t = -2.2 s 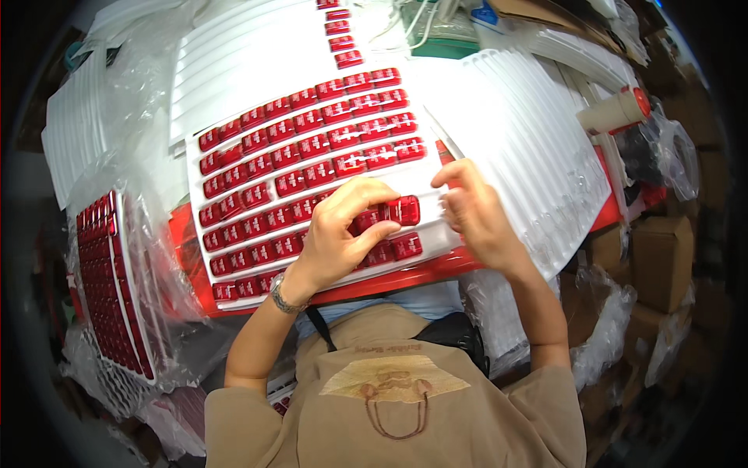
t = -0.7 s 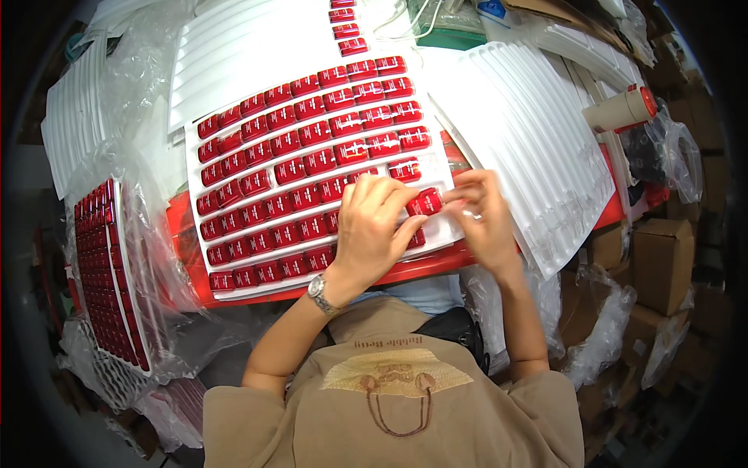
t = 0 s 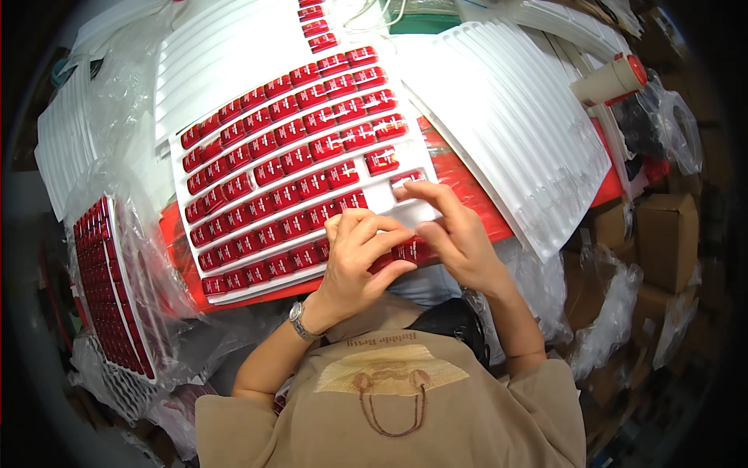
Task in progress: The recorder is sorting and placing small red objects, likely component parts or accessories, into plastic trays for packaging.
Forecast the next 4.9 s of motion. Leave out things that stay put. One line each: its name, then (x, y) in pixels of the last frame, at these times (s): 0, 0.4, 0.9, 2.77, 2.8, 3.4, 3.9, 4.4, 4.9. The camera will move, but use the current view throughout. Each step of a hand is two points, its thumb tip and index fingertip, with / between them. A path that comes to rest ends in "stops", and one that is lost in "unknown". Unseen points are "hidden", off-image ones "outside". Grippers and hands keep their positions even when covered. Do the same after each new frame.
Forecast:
small red bottle: (403, 250) (424, 214) (416, 217) stops
small red bottle: (341, 174) (341, 174) (346, 170) (359, 168) (354, 170) (369, 164) stops
small red bottle: hidden hidden hidden hidden hidden (311, 185) (317, 245) (320, 179) (318, 186)
left hand: (411, 265)/(407, 236) (423, 231)/(417, 205) (350, 183)/(341, 159) (362, 217)/(350, 193) (364, 216)/(353, 193) (315, 196)/(305, 176) (319, 256)/(308, 226) (317, 191)/(309, 172) (321, 198)/(310, 179)
right hand: (414, 223)/(407, 194) (526, 216)/(539, 191) (565, 160)/(566, 145) (387, 176)/(379, 149) (385, 176)/(373, 150) (551, 156)/(554, 141) (348, 248)/(352, 237) (547, 145)/(552, 134) (569, 173)/(568, 159)

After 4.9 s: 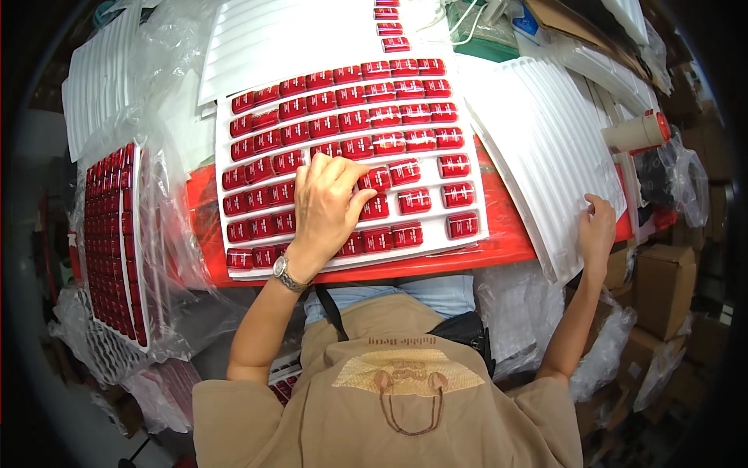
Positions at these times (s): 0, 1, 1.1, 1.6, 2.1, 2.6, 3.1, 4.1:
small red bottle: (374, 179) (395, 172) stops
small red bottle: (374, 207) (381, 213) (386, 221) (398, 202) stops
small red bottle: (376, 240) hidden hidden (380, 240) (398, 254) (389, 236) (412, 232) (407, 234)
left hand: (372, 191)/(365, 171) (375, 230)/(372, 205) (382, 238)/(378, 212) (389, 232)/(385, 201) (404, 270)/(395, 240) (383, 248)/(380, 223) (410, 244)/(411, 218) (402, 248)/(399, 223)
right hand: (589, 211)/(590, 198) (430, 216)/(427, 197) (403, 224)/(404, 202) (569, 204)/(576, 193) (412, 268)/(425, 234) (406, 250)/(408, 237) (563, 254)/(576, 238) (588, 235)/(592, 220)

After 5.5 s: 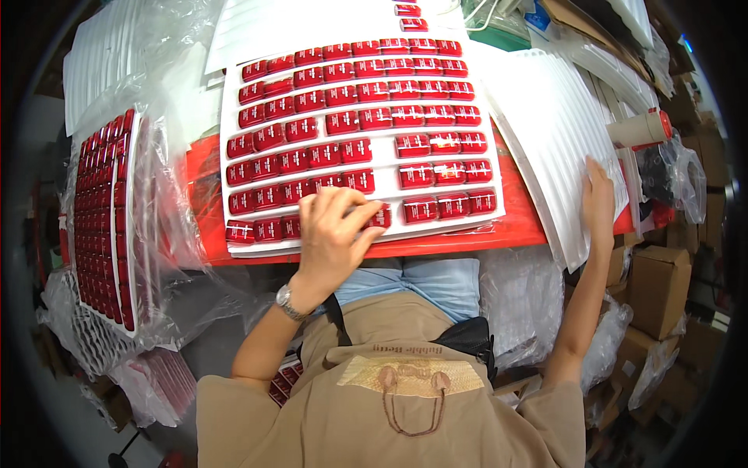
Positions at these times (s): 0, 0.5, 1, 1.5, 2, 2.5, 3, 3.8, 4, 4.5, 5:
small red bottle: (376, 215) (388, 197) (383, 217) stops
small red bottle: (358, 181) (368, 181) (378, 182) stops
small red bottle: (325, 156) (325, 156) (325, 156) (325, 156) (325, 160) (325, 165) (326, 170) (343, 154) stops
small red bottle: hidden hidden hidden (291, 162) (291, 162) (291, 162) (291, 162) (291, 162) (291, 162) (291, 162) (360, 184)
left hand: (380, 233)/(376, 207) (392, 210)/(373, 182) (372, 205)/(366, 173) (257, 228)/(251, 214) (369, 170)/(365, 143) (343, 164)/(340, 138) (333, 187)/(324, 158) (269, 148)/(253, 135) (249, 147)/(233, 136) (265, 151)/(253, 133) (366, 191)/(343, 164)
right hand: (590, 175)/(593, 160) (412, 179)/(424, 179) (597, 218)/(609, 212) (611, 211)/(613, 206) (396, 147)/(392, 142) (598, 206)/(609, 202) (440, 147)/(426, 142) (613, 192)/(622, 186) (617, 192)/(624, 186) (627, 182)/(631, 176) (353, 182)/(344, 149)

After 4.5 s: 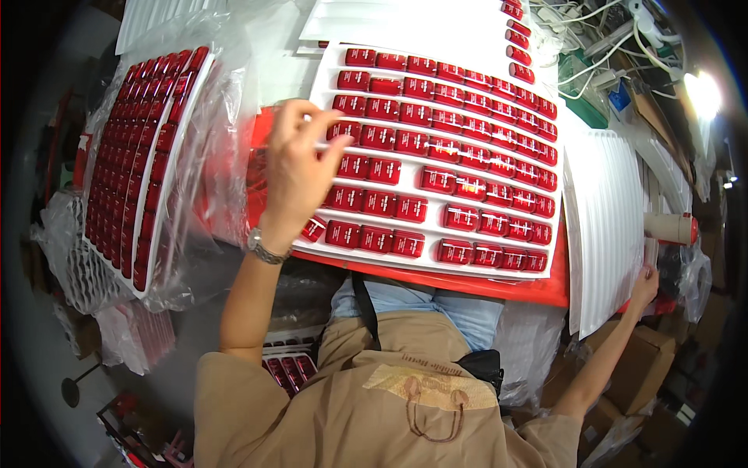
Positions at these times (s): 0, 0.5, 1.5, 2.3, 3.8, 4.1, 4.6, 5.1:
small red bottle: (385, 171) (448, 216) (404, 175) (404, 175) (404, 175) (404, 175) (404, 175) hidden
small red bottle: (353, 166) (353, 166) (356, 158) (368, 173) hidden hidden hidden hidden
small red bottle: (410, 208) (410, 208) (410, 208) (410, 208) (409, 206) (425, 221) (430, 213) (430, 213)
small red bottle: (379, 204) (379, 204) (379, 204) (379, 204) hidden hidden (377, 204) (404, 221)
clear plastic cap: hidden hidden hidden hidden (515, 198) (431, 220) hidden hidden
left hand: (353, 146)/(346, 124) (460, 230)/(445, 195) (358, 171)/(357, 144) (365, 188)/(365, 159) (407, 224)/(413, 197) (417, 235)/(416, 206) (384, 220)/(390, 192) (403, 236)/(407, 208)
right hand: (643, 266)/(648, 261) (452, 218)/(453, 183) (645, 233)/(648, 225) (439, 156)/(446, 147) (522, 206)/(518, 176) (424, 257)/(440, 207) (627, 224)/(635, 221) (518, 204)/(510, 199)

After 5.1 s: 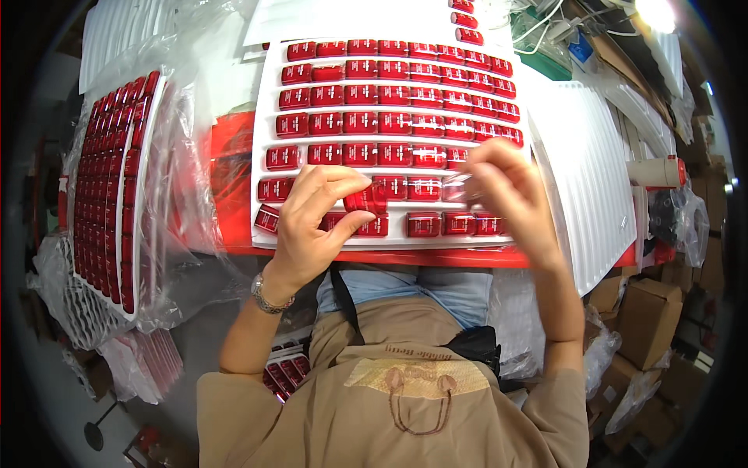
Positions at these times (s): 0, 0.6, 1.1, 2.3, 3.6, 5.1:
white ribbed plastic tray: (587, 185) (587, 185) (587, 185) (587, 185) (485, 448) hidden
small red bottle: (366, 199) (363, 187) hidden hidden hidden (355, 183)
clear plastic cap: (457, 185) (449, 165) (334, 182) hidden hidden hidden
left hand: (368, 215)/(366, 185) (351, 199)/(351, 171) (326, 200)/(317, 172) (299, 218)/(292, 190) (262, 186)/(263, 156) (388, 239)/(394, 210)
right hand: (483, 165)/(475, 161) (461, 163)/(448, 142) (363, 237)/(354, 176) (302, 214)/(318, 146) outside (539, 148)/(548, 140)

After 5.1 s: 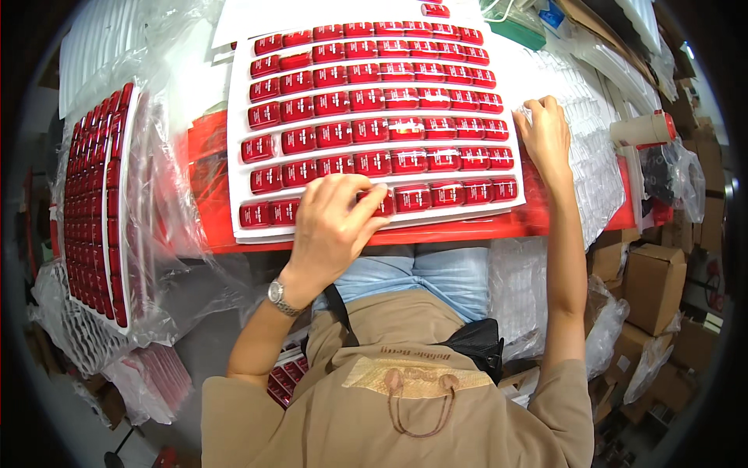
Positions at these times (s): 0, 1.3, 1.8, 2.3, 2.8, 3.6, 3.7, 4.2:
small red bottle: (376, 204) (310, 203) (303, 199) (286, 220) (286, 220) (286, 220) (286, 220) hidden
small red bottle: hidden hidden hidden (297, 211) (273, 213) (336, 252) (334, 249) (297, 208)
left hand: (375, 220)/(377, 189) (308, 222)/(303, 187) (331, 209)/(304, 174) (313, 230)/(300, 203) (275, 223)/(268, 196) (351, 266)/(325, 232) (342, 266)/(318, 232) (301, 222)/(291, 195)
right hand: (522, 115)/(530, 106) (563, 150)/(566, 142) (403, 187)/(404, 161) (495, 140)/(500, 113) (530, 102)/(537, 102) (372, 253)/(365, 215) (360, 284)/(347, 233) (330, 57)/(322, 51)

